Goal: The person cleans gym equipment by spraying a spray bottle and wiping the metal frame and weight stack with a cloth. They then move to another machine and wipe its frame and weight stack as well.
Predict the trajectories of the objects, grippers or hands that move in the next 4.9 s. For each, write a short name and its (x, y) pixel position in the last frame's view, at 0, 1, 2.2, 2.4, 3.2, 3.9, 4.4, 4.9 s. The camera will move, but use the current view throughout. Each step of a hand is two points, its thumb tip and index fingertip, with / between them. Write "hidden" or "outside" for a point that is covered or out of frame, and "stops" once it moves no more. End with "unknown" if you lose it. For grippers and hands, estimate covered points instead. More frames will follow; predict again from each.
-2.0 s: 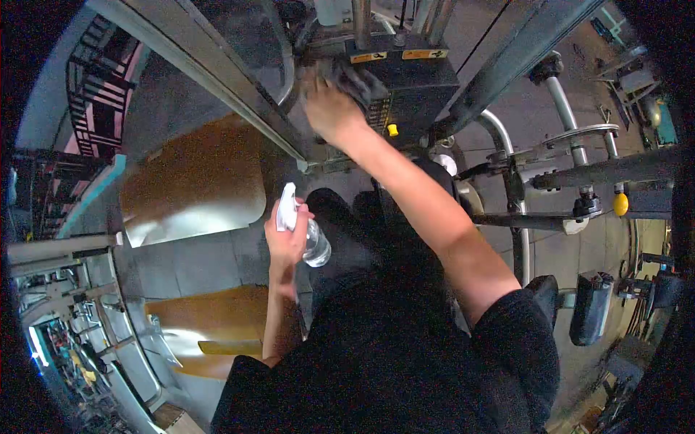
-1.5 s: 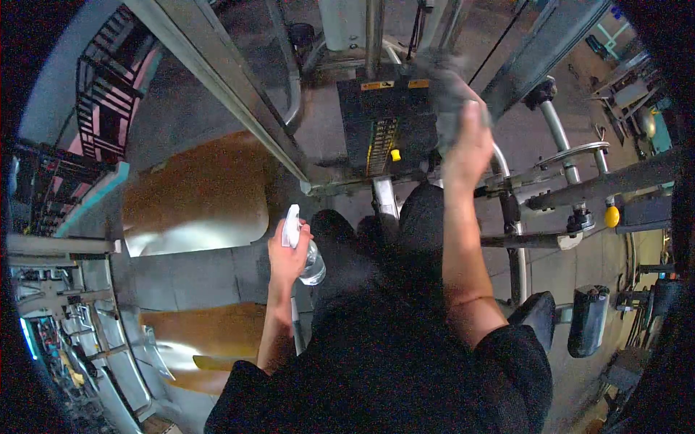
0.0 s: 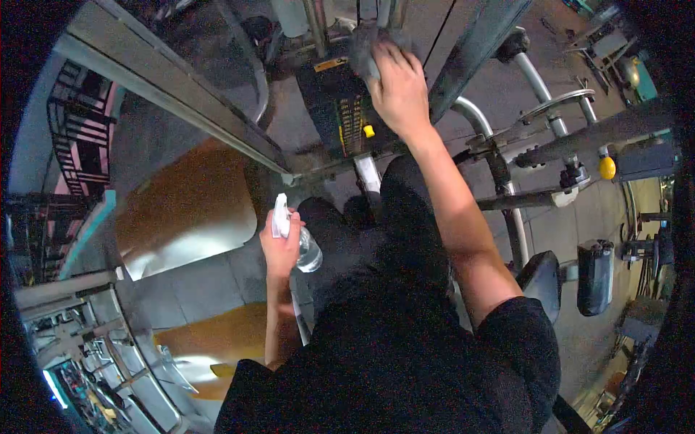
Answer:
clear spray bottle with white trigger: (299, 239) (455, 101) outside (498, 6) (315, 206) (301, 193) (301, 192) (300, 199)
gray cleaning cloth: (377, 52) (491, 139) (591, 122) hidden hidden hidden outside hidden
left hand: (295, 214)/(292, 213) (499, 58)/(487, 47) unknown
right hand: (374, 79)/(379, 54) (522, 143)/(510, 132) (622, 156)/(623, 140) unknown

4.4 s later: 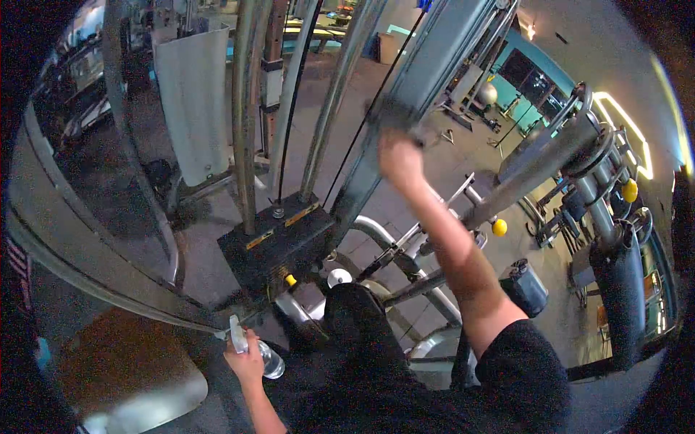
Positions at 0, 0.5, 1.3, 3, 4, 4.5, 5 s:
clear spray bottle with white trigger: (258, 353) (257, 358) (258, 375) (281, 351) (278, 351) (272, 362) (279, 362)
gray cleaning cloth: (393, 119) outside hidden (418, 138) (362, 202) (343, 223) (343, 226)
left hand: (249, 333)/(245, 331) (245, 338)/(242, 337) (242, 356)/(237, 351) (274, 335)/(267, 329) (267, 332)/(265, 330) (261, 346)/(255, 342) (270, 347)/(264, 342)
right hand: (382, 145)/(385, 130) outside (416, 62)/(423, 38) (389, 136)/(389, 114) (356, 172)/(361, 149) (333, 235)/(332, 220) (337, 244)/(330, 231)

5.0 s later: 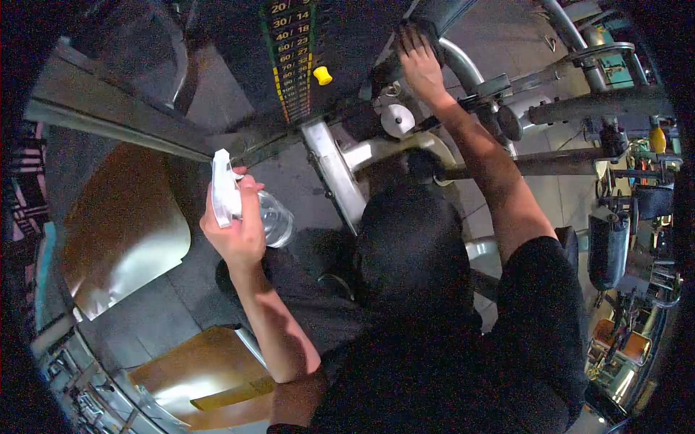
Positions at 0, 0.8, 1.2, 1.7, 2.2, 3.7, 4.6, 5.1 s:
clear spray bottle with white trigger: (255, 208) (336, 183) (370, 165) (382, 140) (323, 186) (312, 187) (311, 193) (301, 188)
gray cleaning cloth: (421, 39) (394, 156) (408, 150) (409, 157) (379, 78) (382, 69) (396, 107) (382, 78)
left hand: (245, 178)/(240, 168) (350, 152)/(341, 149) (393, 127)/(377, 128) (399, 104)/(385, 107) (341, 174)/(333, 161) (320, 170)/(316, 161) (319, 178)/(314, 169) (310, 177)/(307, 166)
right hand: (407, 62)/(400, 41) (415, 139)/(401, 137) (419, 140)/(410, 136) (416, 148)/(409, 142) (373, 91)/(373, 84) (381, 92)/(381, 88) (384, 113)/(380, 107) (383, 102)/(381, 92)

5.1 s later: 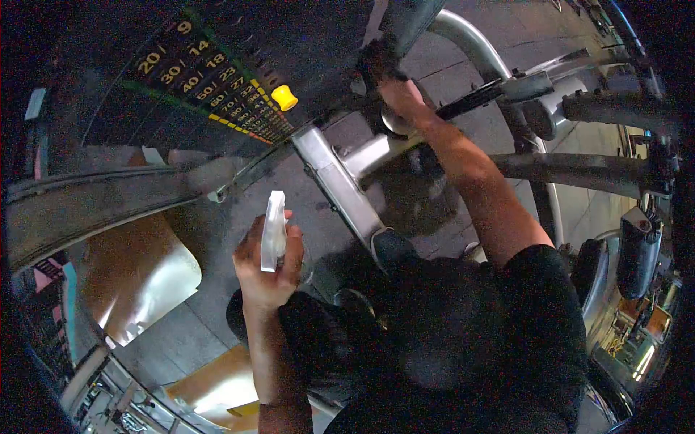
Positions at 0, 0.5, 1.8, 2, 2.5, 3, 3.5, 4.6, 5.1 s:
clear spray bottle with white trigger: (285, 250) (285, 256) (264, 257) (275, 267) (262, 266) (261, 264) (220, 286) (273, 246) (261, 274)
gray cleaning cloth: (378, 63) (429, 19) outside outside (386, 47) (380, 140) (323, 190) (345, 189) (319, 197)
left hand: (293, 234)/(287, 221) (295, 235)/(287, 223) (267, 232)/(261, 223) (281, 242)/(275, 230) (263, 245)/(259, 232) (253, 239)/(252, 225) (203, 254)/(197, 238) (257, 215)/(253, 213) (250, 255)/(245, 250)
right hand: (383, 91)/(379, 79) (415, 43)/(412, 34) (393, 16)/(395, 4) (393, 16)/outside (379, 69)/(376, 56) (381, 133)/(387, 117) (335, 172)/(328, 172) (358, 170)/(351, 168) (323, 183)/(320, 182)

